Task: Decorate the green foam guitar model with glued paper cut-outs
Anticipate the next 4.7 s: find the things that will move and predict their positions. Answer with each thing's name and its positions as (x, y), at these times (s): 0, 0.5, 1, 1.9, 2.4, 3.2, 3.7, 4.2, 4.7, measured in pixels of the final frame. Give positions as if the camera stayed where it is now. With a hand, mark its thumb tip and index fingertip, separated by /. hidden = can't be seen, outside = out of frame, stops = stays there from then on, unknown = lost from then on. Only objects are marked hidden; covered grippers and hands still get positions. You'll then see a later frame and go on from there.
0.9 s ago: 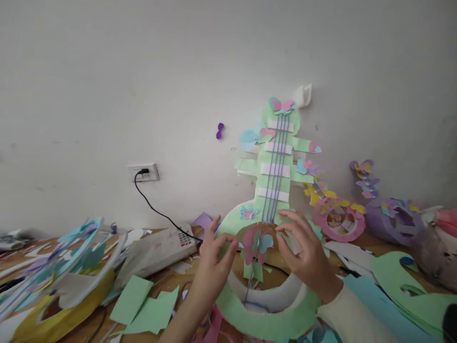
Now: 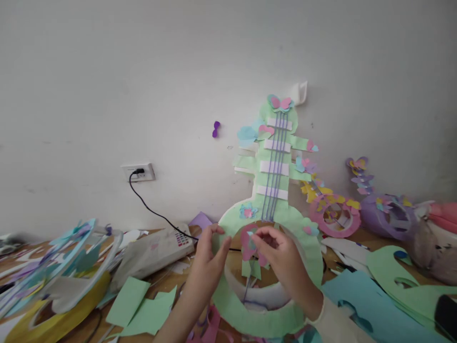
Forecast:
small light blue paper cut-out: (250, 233) (254, 229) (252, 228) (254, 229) (254, 227) (255, 228) (257, 227) stops
left hand: (228, 236)/(224, 235) (228, 234)/(229, 242) (231, 238)/(230, 249) (233, 240)/(228, 256) (232, 238)/(229, 253) (233, 240)/(228, 259) (234, 243)/(233, 259) stops
right hand: (253, 234)/(253, 240) (255, 230)/(256, 238) (254, 227)/(256, 236) (256, 228)/(257, 238) (256, 228)/(255, 235) (256, 228)/(256, 237) (257, 230)/(257, 238) (260, 227)/(260, 240) (261, 232)/(262, 243)

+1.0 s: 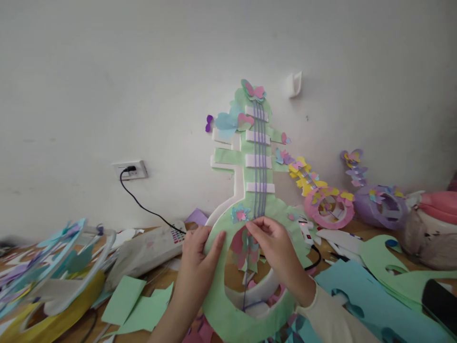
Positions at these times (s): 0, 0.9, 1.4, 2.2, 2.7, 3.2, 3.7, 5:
left hand: (223, 234)/(223, 244) (225, 236)/(222, 252) (225, 234)/(222, 248) (225, 236)/(221, 254) (226, 238)/(226, 254) (226, 238)/(223, 257) stops
right hand: (247, 222)/(249, 231) (248, 222)/(250, 233) (249, 222)/(248, 230) (249, 223)/(250, 232) (250, 225)/(250, 232) (253, 221)/(254, 235) stops

